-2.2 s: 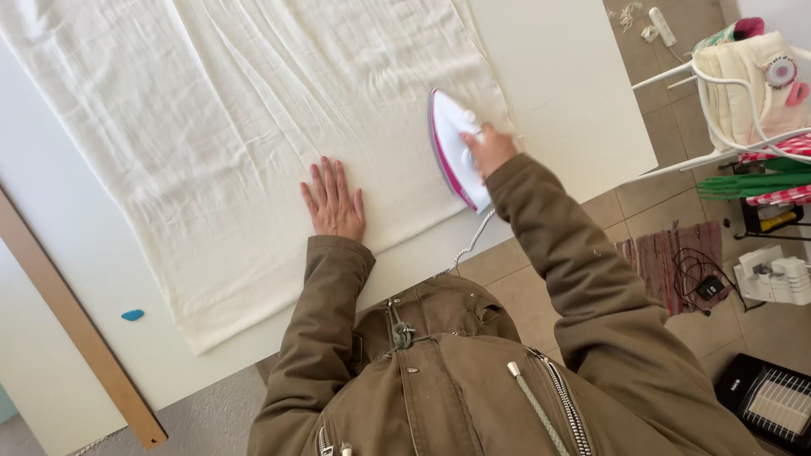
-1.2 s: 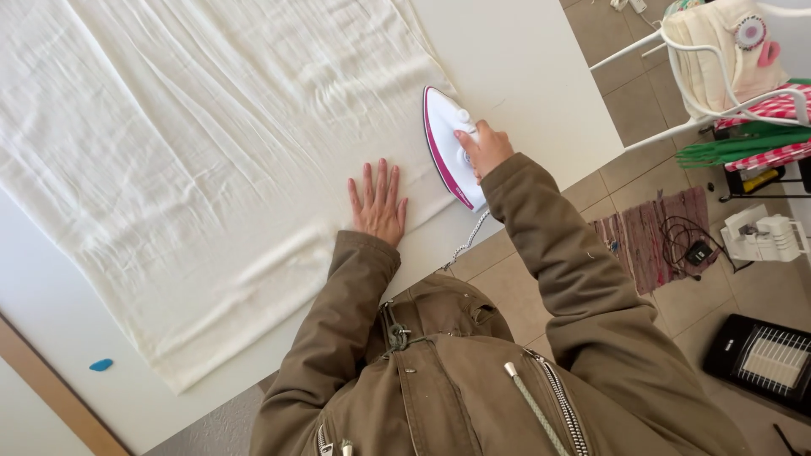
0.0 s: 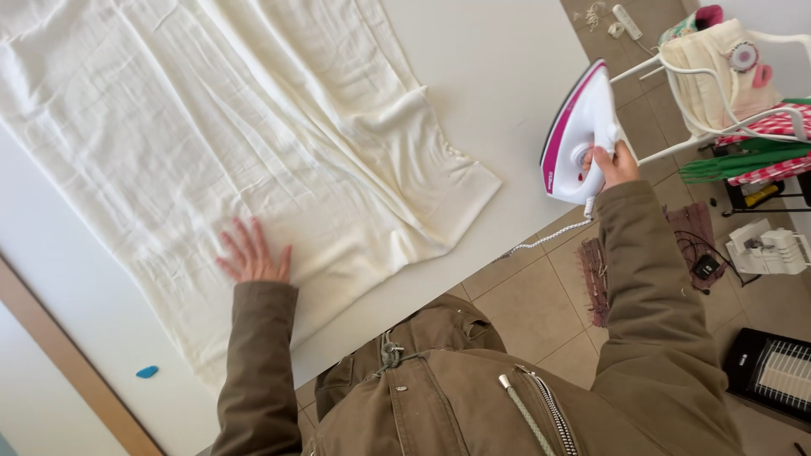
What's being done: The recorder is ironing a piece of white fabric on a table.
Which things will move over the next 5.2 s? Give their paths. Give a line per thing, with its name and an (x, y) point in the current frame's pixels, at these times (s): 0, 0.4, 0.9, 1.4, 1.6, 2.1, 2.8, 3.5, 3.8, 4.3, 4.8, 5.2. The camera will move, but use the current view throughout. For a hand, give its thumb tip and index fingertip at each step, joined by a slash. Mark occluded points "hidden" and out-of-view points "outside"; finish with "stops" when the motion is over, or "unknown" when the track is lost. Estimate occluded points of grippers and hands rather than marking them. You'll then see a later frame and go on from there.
white and magenta iron: (579, 137) (622, 134) (590, 113) stops
white fabric: (247, 152) (259, 150) (254, 160) (261, 180) (286, 184) (302, 236) (309, 253) (298, 219) stops
braided iron power cord: (539, 242) (539, 242) (539, 242) (539, 242) (539, 242) (539, 242) (539, 242) outside outside (305, 401) (209, 150) (313, 276)
left hand: (291, 246)/(253, 216) (248, 319)/(186, 319) (218, 346)/(173, 359) (203, 349)/(195, 347) (200, 369)/(195, 357) (212, 436)/(201, 425) (209, 451)/outside outside outside unknown
right hand: (596, 147)/(593, 140) (600, 160)/(619, 145) (524, 195)/(542, 183) (485, 172)/(492, 162) (536, 195)/(541, 189) (518, 240)/(522, 228) (530, 232)/(532, 224) (453, 301)/(450, 300) (502, 298)/(499, 304) (546, 136)/(530, 132) (506, 75)/(490, 74) (526, 211)/(513, 219)

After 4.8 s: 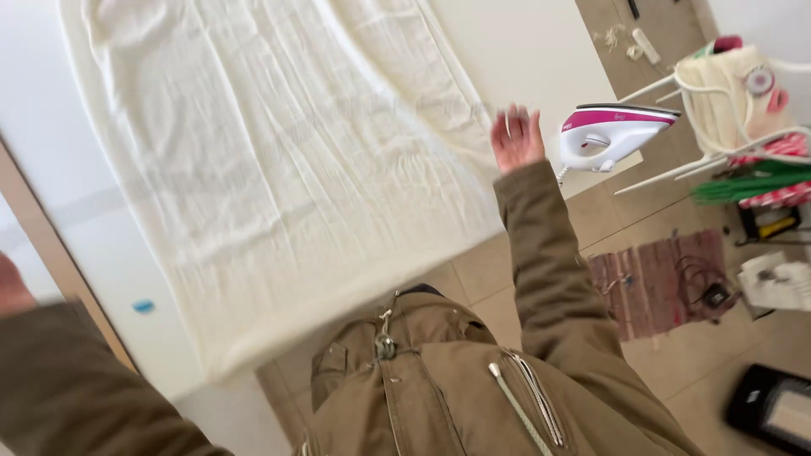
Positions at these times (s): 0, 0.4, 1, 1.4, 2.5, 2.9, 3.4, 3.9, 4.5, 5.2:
white fabric: (285, 165) (285, 165) (258, 108) (260, 98) (333, 163) (330, 172) (340, 172) (337, 162) (282, 113) (348, 170)
braided iron power cord: (253, 177) (320, 312) (341, 331) stops
left hand: outside/(1, 311) (94, 243)/(110, 263) (427, 77)/(446, 80) (428, 51)/(446, 53) (457, 17)/(467, 21) (439, 41)/(443, 44) (448, 41)/(449, 39) (463, 37)/(471, 28) (456, 47)/(472, 25) (253, 316)/(250, 302)
right hand: (536, 115)/(521, 113) (550, 247)/(536, 254) (501, 229)/(503, 214) (518, 225)/(520, 210) (522, 225)/(523, 210) (521, 224)/(523, 210) (520, 226)/(522, 212) (523, 228)/(529, 208) (521, 226)/(524, 205) (515, 223)/(513, 203)

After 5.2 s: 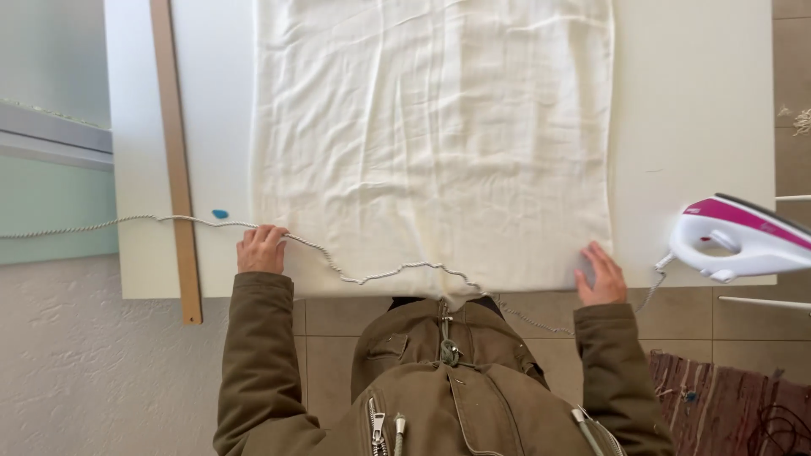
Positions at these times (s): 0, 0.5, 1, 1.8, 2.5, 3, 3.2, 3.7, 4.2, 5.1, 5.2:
white fabric: (431, 139) (406, 138) (393, 136) (397, 118) (435, 94) (433, 82) (432, 82) (436, 95) (438, 92) (431, 120) (430, 149)
left hand: (282, 245)/(285, 232) (256, 215)/(258, 194) (292, 280)/(276, 210) (300, 121)/(276, 87) (286, 2)/outside outside outside outside outside (285, 20)/outside (260, 20)/outside
right hand: (577, 269)/(584, 247) (515, 213)/(538, 178) (497, 207)/(529, 166) (531, 104)/(567, 66) outside outside outside outside outside outside outside

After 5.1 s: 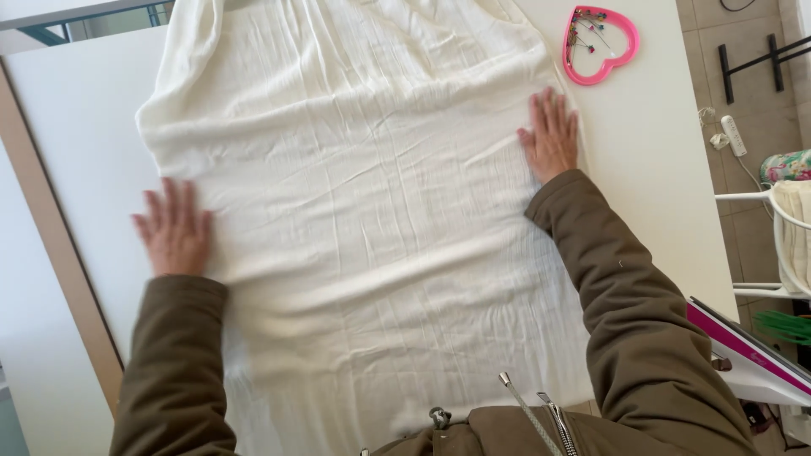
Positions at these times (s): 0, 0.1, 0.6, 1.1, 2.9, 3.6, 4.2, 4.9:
white and magenta iron: (753, 355) (753, 355) (753, 355) (753, 355) outside outside outside (408, 425)
white fabric: (374, 222) (380, 249) (380, 249) (380, 249) (380, 249) (360, 276) (403, 398) (403, 398)
left hand: (212, 216)/(188, 185) (182, 221)/(149, 199) (293, 277)/(257, 239) (271, 396)/(234, 371) outside (565, 417)/(552, 368) outside outside
right hand: (517, 130)/(538, 93) (512, 139)/(534, 101) (465, 221)/(476, 176) (514, 314)/(542, 281) outside outside outside outside

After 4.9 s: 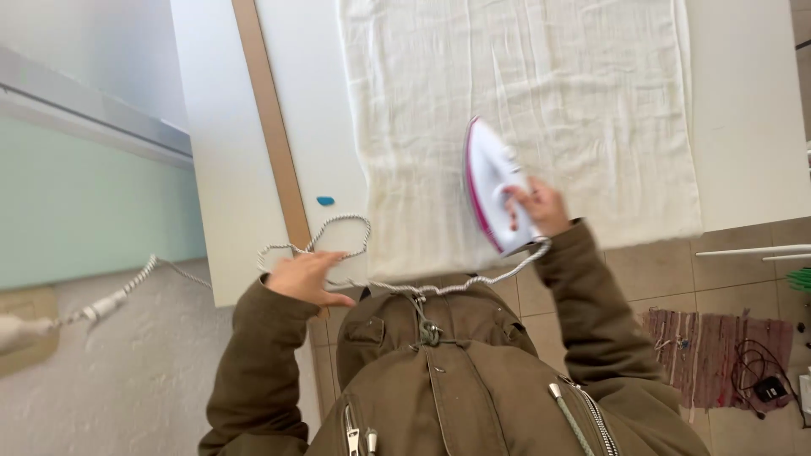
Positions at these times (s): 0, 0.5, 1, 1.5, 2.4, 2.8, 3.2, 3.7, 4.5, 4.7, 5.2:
white and magenta iron: (497, 186) (422, 180) (416, 187) (404, 161) (394, 191) (391, 193) (411, 194) (456, 195) (486, 178) (484, 171) (478, 174)
braided iron power cord: (367, 281) (306, 266) (306, 266) (306, 266) (306, 266) (306, 266) (306, 266) (481, 263) (336, 349) (349, 369) (332, 296)
long wooden ruler: (272, 127) (272, 127) (272, 127) (272, 127) (272, 127) (272, 127) (272, 127) (272, 127) (324, 155) (278, 84) (278, 84)
left hand: (354, 308)/(341, 253) (380, 221)/(368, 201) (383, 217)/(376, 213) (381, 221)/(374, 218) (380, 223)/(372, 219) (378, 223)/(363, 218) (377, 224)/(363, 219) (363, 208)/(351, 218) (293, 406)/(287, 404) (332, 425)/(331, 429) (83, 378)/(110, 369)
right hand: (513, 188)/(506, 191) (433, 183)/(435, 189) (426, 190)/(432, 189) (410, 170)/(420, 176) (399, 199)/(413, 206) (397, 208)/(411, 215) (412, 201)/(423, 208) (461, 204)/(468, 206) (491, 185)/(492, 194) (491, 177)/(492, 189) (482, 169)/(488, 177)

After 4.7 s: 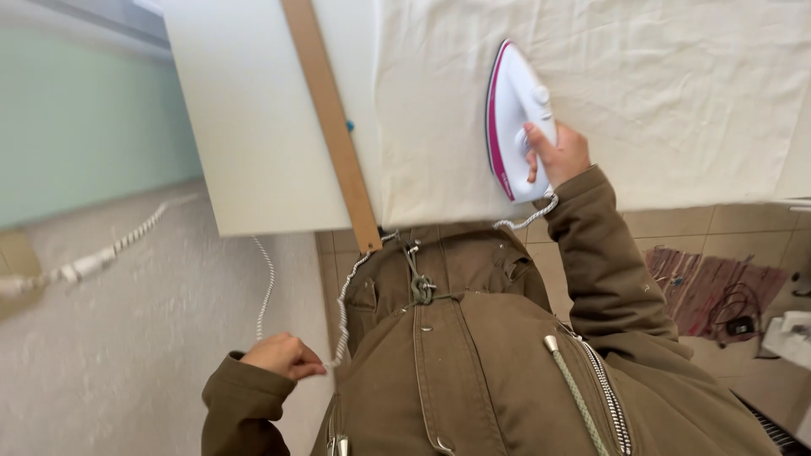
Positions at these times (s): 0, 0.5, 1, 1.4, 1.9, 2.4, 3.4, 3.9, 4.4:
white and magenta iron: (520, 122) (511, 125) (452, 143) (527, 131) (527, 128) (605, 119) (636, 40) outside outside
white fabric: (589, 101) (589, 101) (589, 101) (589, 101) (589, 101) (589, 101) outside outside (508, 16)
braided iron power cord: (342, 323) (325, 257) (316, 64) (311, 30) (311, 30) (311, 30) (311, 30) (343, 62) (383, 171)
left hand: (320, 378)/(320, 380) (38, 333)/(72, 322) (226, 5)/outside (409, 128)/(395, 119) (407, 106)/(398, 26) (388, 128)/(390, 29) (397, 146)/(394, 142) (406, 155)/(400, 147) (350, 158)/(360, 156)
right hand: (526, 130)/(524, 144) (518, 119)/(522, 129) (454, 143)/(462, 142) (538, 131)/(535, 136) (533, 135)/(534, 130) (615, 120)/(609, 128) (630, 73)/(625, 91) (798, 74)/outside (787, 259)/(753, 273)

